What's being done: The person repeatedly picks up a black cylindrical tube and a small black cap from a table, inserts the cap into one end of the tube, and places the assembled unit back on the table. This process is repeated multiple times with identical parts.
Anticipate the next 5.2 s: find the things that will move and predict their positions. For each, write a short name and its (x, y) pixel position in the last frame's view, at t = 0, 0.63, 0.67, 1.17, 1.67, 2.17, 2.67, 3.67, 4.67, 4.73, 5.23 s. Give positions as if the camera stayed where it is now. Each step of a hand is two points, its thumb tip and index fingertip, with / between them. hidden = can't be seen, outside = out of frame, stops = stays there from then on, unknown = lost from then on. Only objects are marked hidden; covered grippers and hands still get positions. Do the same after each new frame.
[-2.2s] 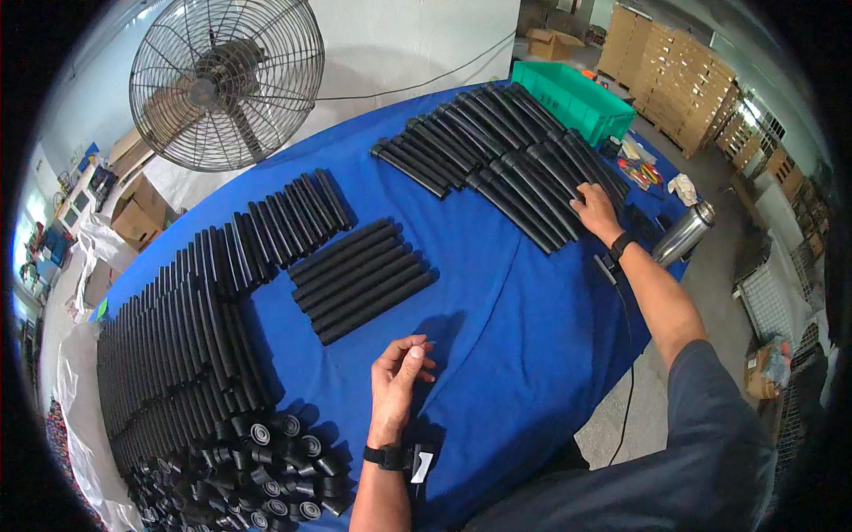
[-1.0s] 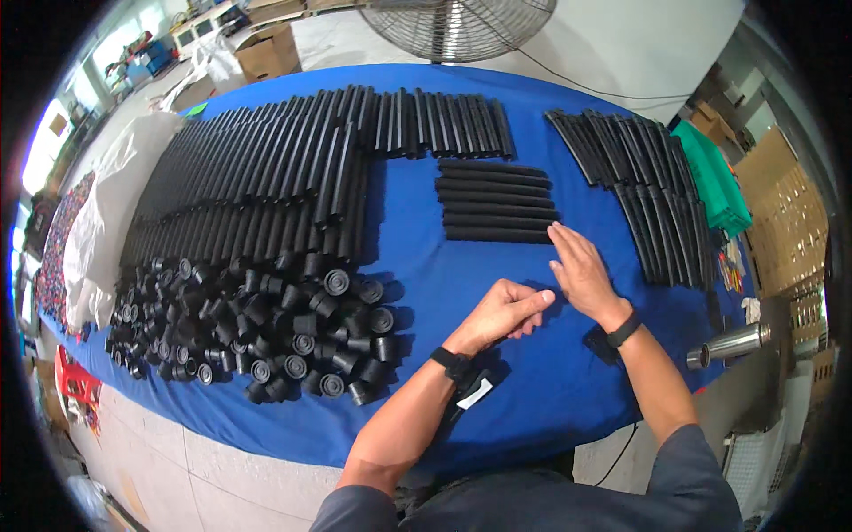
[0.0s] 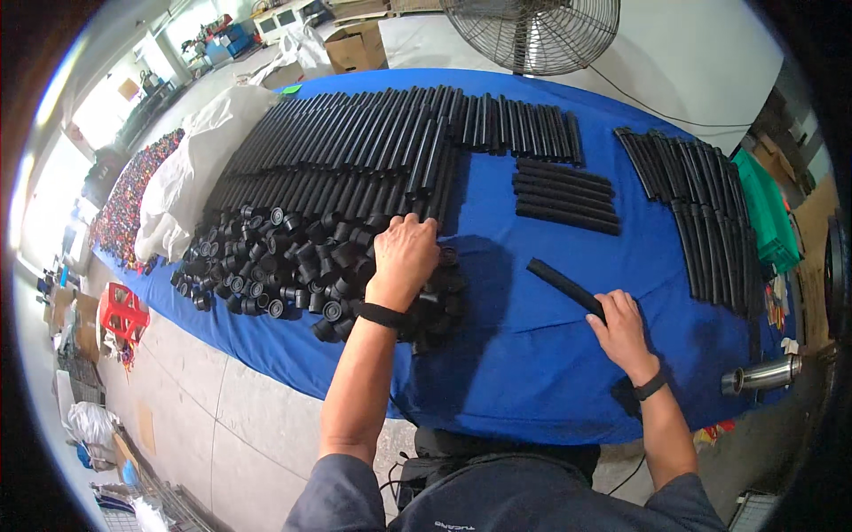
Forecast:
black cylindrical tube: (571, 290) (622, 290) (622, 294) (609, 331) (663, 311) (622, 318) (616, 324) (627, 327) (578, 328) (575, 326) (565, 326)
small black cap: (494, 269) (576, 303) (578, 307) (565, 321) (577, 311) (576, 326) (568, 323) (575, 273) (550, 262) stops
left hand: (435, 249)/(426, 232) (592, 287)/(600, 277) (596, 294)/(605, 279) (588, 326)/(612, 309) (603, 298)/(616, 289) (604, 324)/(622, 302) (599, 320)/(619, 303) (562, 253)/(581, 261) (528, 232)/(568, 247) (528, 233)/(570, 247) (531, 236)/(558, 264)
right hand: (593, 317)/(600, 295) (628, 321)/(633, 308) (624, 329)/(631, 314) (610, 364)/(620, 342) (664, 318)/(665, 306) (629, 353)/(628, 348) (618, 354)/(632, 321) (624, 357)/(633, 344) (591, 364)/(581, 354) (587, 361)/(575, 352) (575, 358)/(571, 337)

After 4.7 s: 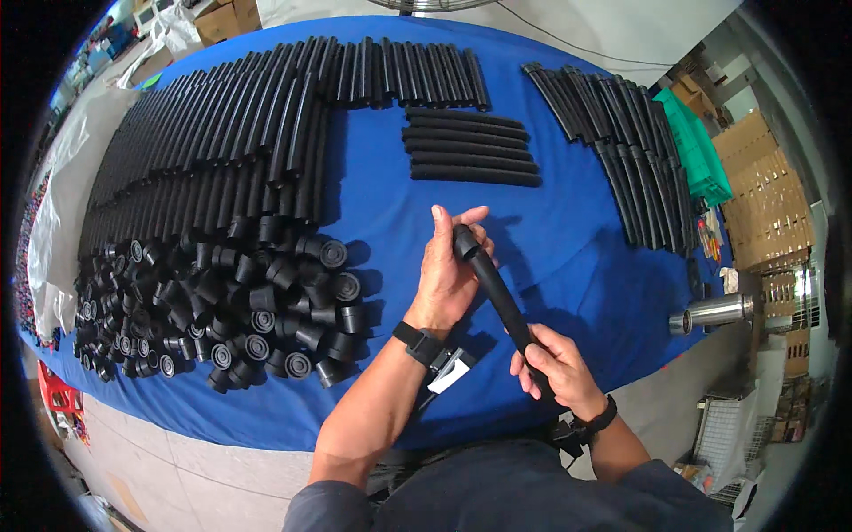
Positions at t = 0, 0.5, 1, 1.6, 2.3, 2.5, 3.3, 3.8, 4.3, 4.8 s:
black cylindrical tube: (506, 310) (493, 310) (495, 312) (491, 312) (501, 314) (526, 306) (532, 307) (539, 324) (525, 309) (532, 324)
small black cap: (465, 242) (459, 245) (459, 246) (451, 248) (446, 254) (474, 254) (459, 247) (461, 250) (468, 248) (475, 252)
left hand: (430, 206)/(485, 214) (434, 209)/(473, 237) (437, 211)/(476, 234) (421, 210)/(461, 235) (423, 212)/(454, 235) (469, 214)/(483, 230) (480, 233)/(479, 242) (488, 241)/(485, 244) (496, 241)/(492, 243) (501, 239)/(500, 243)
right hand: (528, 347)/(511, 335) (514, 347)/(501, 317) (506, 351)/(508, 312) (507, 360)/(503, 322) (502, 362)/(510, 321) (528, 347)/(530, 317) (537, 343)/(530, 324) (543, 351)/(523, 351) (533, 351)/(523, 345) (552, 344)/(530, 344)

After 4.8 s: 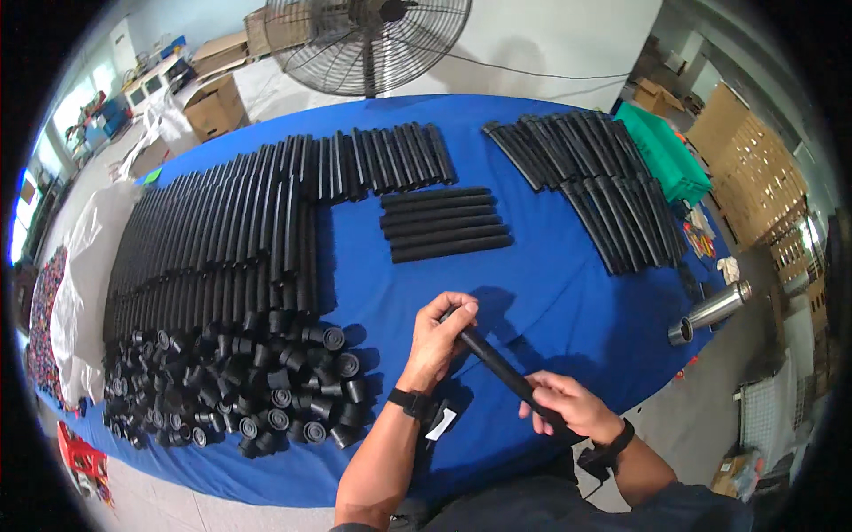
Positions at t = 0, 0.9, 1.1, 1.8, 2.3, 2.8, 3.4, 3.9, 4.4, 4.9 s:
black cylindrical tube: (507, 374) (509, 359) (514, 375) (575, 191) (565, 143) stops
black cylindrical tube: (451, 247) (451, 247) (451, 247) (451, 247) (451, 247) (451, 247) (451, 247) (448, 281) (491, 327) (487, 324)
small black cap: (453, 319) (464, 310) (463, 314) (544, 145) (544, 112) (542, 118) hidden hidden hidden hidden
left hand: (472, 303)/(474, 307) (487, 294)/(483, 296) (486, 303)/(488, 307) (480, 313)/(485, 303) (489, 335)/(491, 322) (495, 339)/(494, 324) (502, 323)/(507, 329) (469, 350)/(466, 334) (330, 368)/(324, 356) (397, 368)/(382, 351)
right hand: (537, 387)/(520, 390) (543, 381)/(533, 378) (548, 376)/(526, 392) (588, 225)/(603, 233) (567, 156)/(580, 160) (562, 160)/(575, 158) (495, 260)/(482, 235) (483, 296)/(475, 274) (521, 343)/(517, 323) (510, 341)/(514, 324)

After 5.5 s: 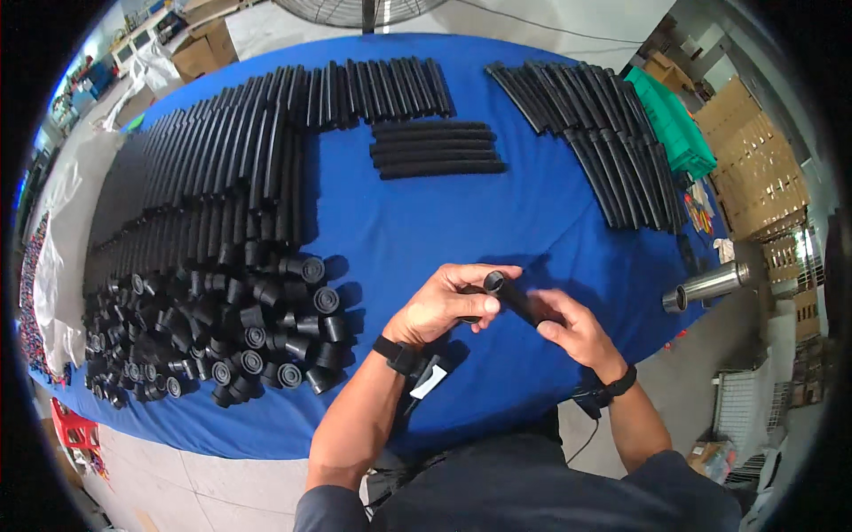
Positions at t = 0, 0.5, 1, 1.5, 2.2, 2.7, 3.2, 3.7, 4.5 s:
black cylindrical tube: (515, 301) (520, 308) (517, 300) (534, 297) (526, 300) (534, 277) (537, 296) (543, 295) (476, 306)
small black cap: (469, 314) (468, 321) (463, 310) (481, 324) (471, 328) (475, 298) (459, 243) (454, 253) (432, 244)
left hand: (496, 303)/(513, 271) (495, 319)/(518, 286) (490, 292)/(510, 267) (511, 319)/(530, 280) (502, 312)/(528, 274) (482, 268)/(504, 242) (434, 217)/(462, 225) (428, 221)/(470, 236) (402, 212)/(443, 223)
right hand: (537, 329)/(533, 301) (536, 335)/(538, 294) (528, 334)/(532, 308) (550, 290)/(531, 294) (538, 311)/(542, 272) (536, 306)/(544, 279) (538, 331)/(547, 315) (548, 324)/(551, 316) (498, 331)/(480, 328)

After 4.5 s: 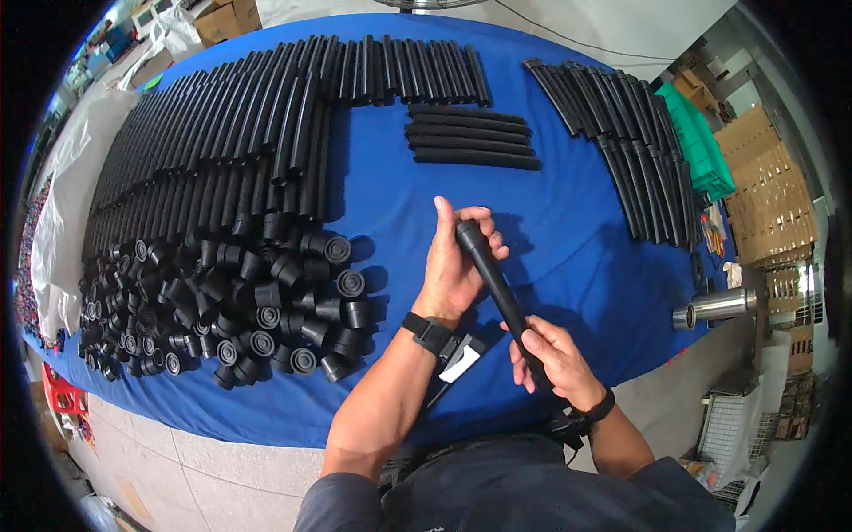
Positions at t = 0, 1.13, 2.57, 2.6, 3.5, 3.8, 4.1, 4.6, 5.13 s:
black cylindrical tube: (506, 302) (507, 320) (517, 310) (523, 308) (536, 296) (537, 291) (539, 288) (546, 302) (544, 288)
small black cap: (469, 234) (454, 238) (469, 235) (475, 234) (493, 224) (496, 222) (499, 221) stops
left hand: (442, 197)/(482, 214) (433, 200)/(459, 219) (500, 223)/(497, 221) (500, 223)/(498, 221) (526, 228)/(504, 205) (523, 224)/(501, 205) (526, 223)/(506, 204) (528, 227)/(515, 207) (530, 231)/(517, 205)
right hand: (526, 330)/(505, 325) (526, 347)/(501, 331) (549, 340)/(527, 328) (553, 342)/(525, 336) (557, 324)/(543, 312) (560, 317)/(542, 315) (556, 317)/(544, 313) (572, 314)/(544, 321) (565, 317)/(549, 312)

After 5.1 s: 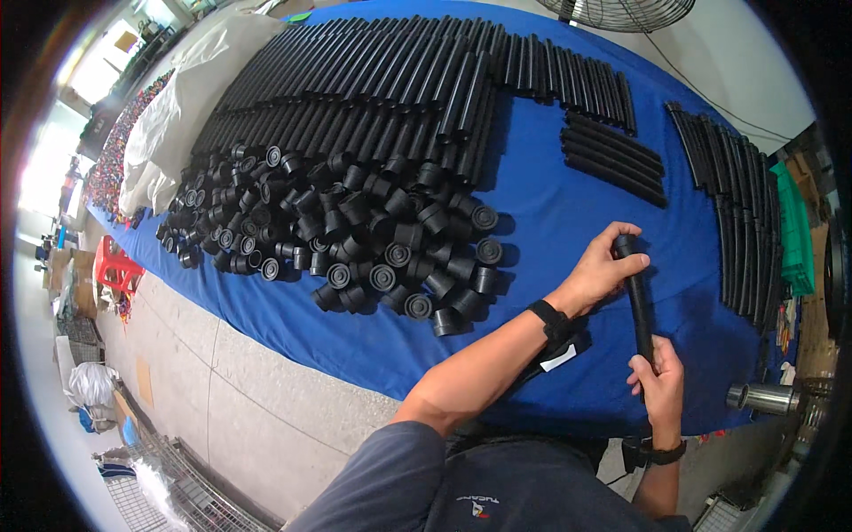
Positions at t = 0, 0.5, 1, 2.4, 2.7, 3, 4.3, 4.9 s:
black cylindrical tube: (642, 317) (639, 331) (743, 256) hidden hidden hidden hidden hidden
black cylindrical tube: (618, 181) (618, 181) (618, 181) (618, 181) (618, 181) (618, 181) (640, 284) (646, 339)
small black cap: (627, 246) (623, 247) (744, 208) hidden hidden hidden hidden hidden
small black cap: (489, 251) (489, 251) (489, 251) (489, 251) (489, 251) (489, 251) (620, 285) (615, 310)
left hand: (647, 260)/(640, 233) (641, 262)/(638, 235) (628, 256)/(622, 227) (625, 257)/(626, 248) (616, 250)/(621, 253) (625, 272)/(625, 278) (622, 267)/(627, 264) (626, 335)/(653, 313)
right hand: (650, 349)/(635, 342) (648, 352)/(625, 352) (729, 301)/(735, 301) (746, 276)/(751, 273) (666, 240)/(669, 218) (641, 216)/(639, 187) (650, 318)/(659, 304) (633, 371)/(643, 343)

